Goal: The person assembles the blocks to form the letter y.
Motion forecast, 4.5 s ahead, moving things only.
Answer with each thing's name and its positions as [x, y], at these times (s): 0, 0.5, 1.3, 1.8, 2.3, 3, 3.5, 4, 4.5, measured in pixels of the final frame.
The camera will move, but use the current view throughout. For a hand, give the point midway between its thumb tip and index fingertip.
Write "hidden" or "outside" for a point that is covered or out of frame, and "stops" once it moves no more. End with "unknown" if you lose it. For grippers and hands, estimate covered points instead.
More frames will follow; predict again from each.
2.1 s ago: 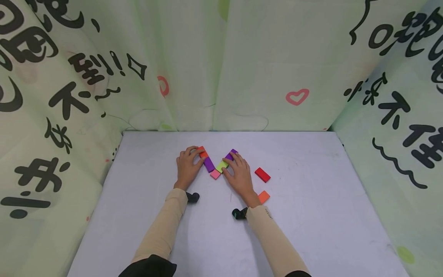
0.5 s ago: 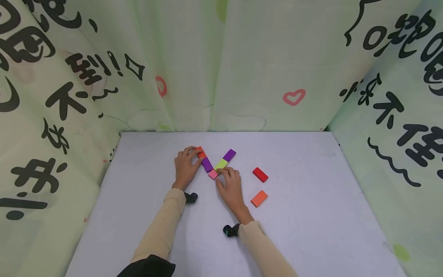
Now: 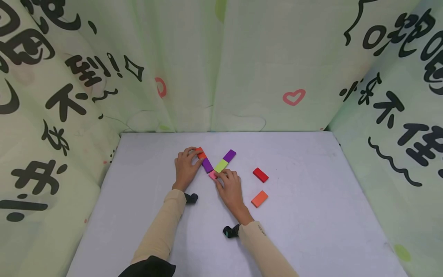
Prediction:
orange rectangular block: [260, 199] [260, 199] [260, 199] [259, 199] [259, 199] [248, 197] [225, 195] [207, 191] [205, 188]
right hand: [221, 176] [221, 175] [233, 181] [252, 190] [261, 199] [252, 199] [229, 196] [211, 193] [210, 191]

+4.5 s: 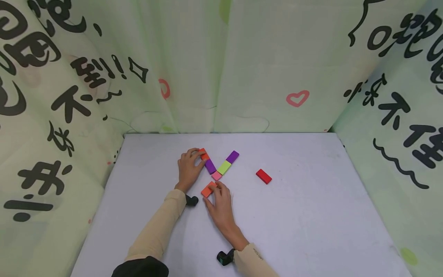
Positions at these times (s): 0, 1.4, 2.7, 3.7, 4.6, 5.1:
right hand: [213, 192] [212, 188] [217, 185] [238, 167] [236, 162] [236, 162]

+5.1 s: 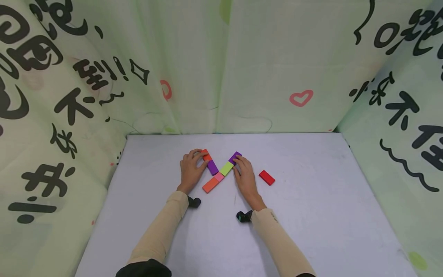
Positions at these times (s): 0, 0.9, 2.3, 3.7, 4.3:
red rectangular block: [267, 178] [267, 178] [260, 187] [214, 209] [203, 208]
right hand: [239, 163] [255, 166] [265, 187] [222, 210] [211, 210]

